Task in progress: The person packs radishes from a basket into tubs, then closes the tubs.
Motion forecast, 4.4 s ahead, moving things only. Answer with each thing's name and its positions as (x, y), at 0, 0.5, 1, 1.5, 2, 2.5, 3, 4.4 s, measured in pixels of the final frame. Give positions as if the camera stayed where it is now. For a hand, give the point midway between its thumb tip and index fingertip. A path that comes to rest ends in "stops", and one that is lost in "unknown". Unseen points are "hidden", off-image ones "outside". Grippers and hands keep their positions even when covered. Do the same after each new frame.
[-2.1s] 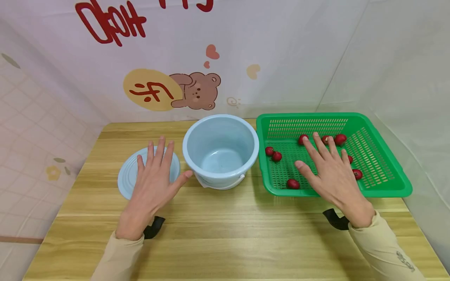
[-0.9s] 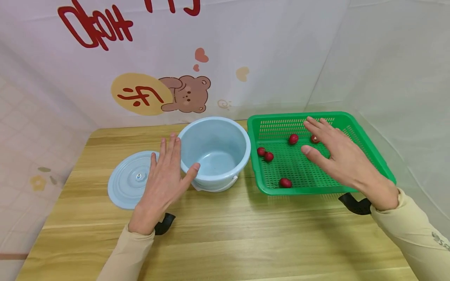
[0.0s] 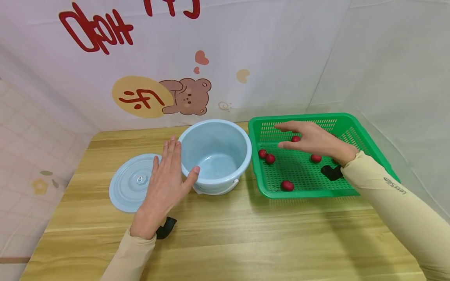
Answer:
red radish: (270, 158) (270, 158) (269, 158) (269, 158) (274, 154) (278, 140) (275, 131) (227, 148)
right hand: (278, 137) (272, 150) (269, 158) (271, 159) (276, 154) (280, 141) (280, 131) (228, 149)

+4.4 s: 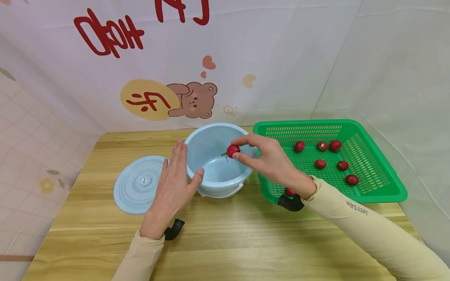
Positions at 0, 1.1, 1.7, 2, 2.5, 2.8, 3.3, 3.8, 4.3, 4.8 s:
red radish: (233, 151) (218, 160) stops
right hand: (234, 152) (247, 152) (270, 138) (271, 142) (270, 142) (270, 145) (269, 152) (267, 157) stops

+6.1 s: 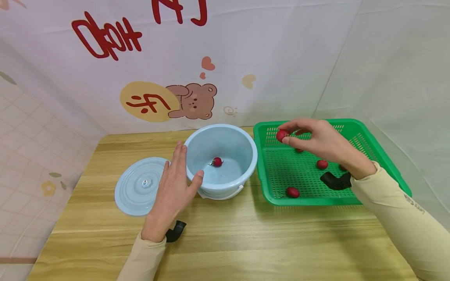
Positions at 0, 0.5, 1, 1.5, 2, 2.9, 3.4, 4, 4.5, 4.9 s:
red radish: (282, 136) (278, 139) (263, 145) (246, 152) (233, 163) (237, 176) stops
right hand: (283, 136) (279, 138) (264, 146) (247, 155) (232, 165) (267, 162) (286, 165) (289, 179) (290, 182) (290, 184)

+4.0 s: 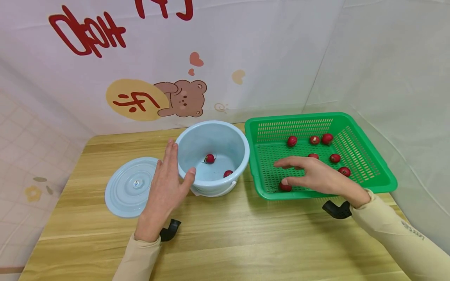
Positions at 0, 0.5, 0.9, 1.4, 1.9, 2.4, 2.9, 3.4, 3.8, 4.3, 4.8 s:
red radish: (285, 187) (285, 187) (285, 187) (284, 186) (284, 187) (285, 179) (286, 173) (285, 165) (280, 158) (263, 149) (245, 150)
right hand: (280, 174) (281, 178) (282, 179) (282, 186) (284, 189) (286, 179) (287, 174) (288, 165) (285, 158) (267, 148) (246, 150)

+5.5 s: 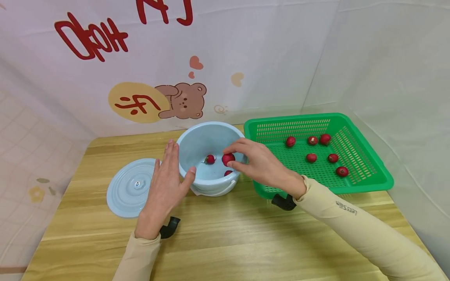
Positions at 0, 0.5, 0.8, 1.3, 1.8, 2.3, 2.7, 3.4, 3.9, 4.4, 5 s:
red radish: (229, 159) (200, 162) stops
red radish: (290, 142) (290, 142) (290, 142) (290, 142) (290, 142) (290, 142) (289, 141) (289, 143) (295, 147) (296, 151) (295, 145)
right hand: (226, 161) (245, 152) (270, 135) (283, 129) (287, 133) (290, 139) (288, 143) (290, 145) (292, 148) (294, 150) (295, 147)

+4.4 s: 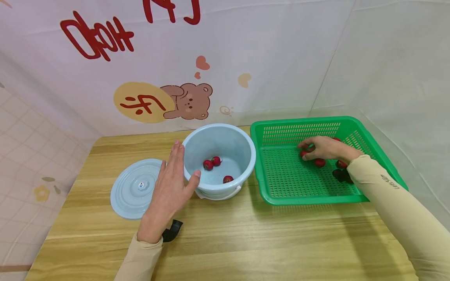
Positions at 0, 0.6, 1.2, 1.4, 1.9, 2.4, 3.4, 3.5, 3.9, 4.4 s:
red radish: (304, 155) (304, 149) (299, 136) (295, 136) (287, 138) (274, 141) (240, 157) (237, 159) (234, 166) (237, 174)
right hand: (301, 154) (303, 150) (300, 135) (297, 134) (289, 135) (275, 138) (239, 157) (236, 161) (230, 168) (238, 171)

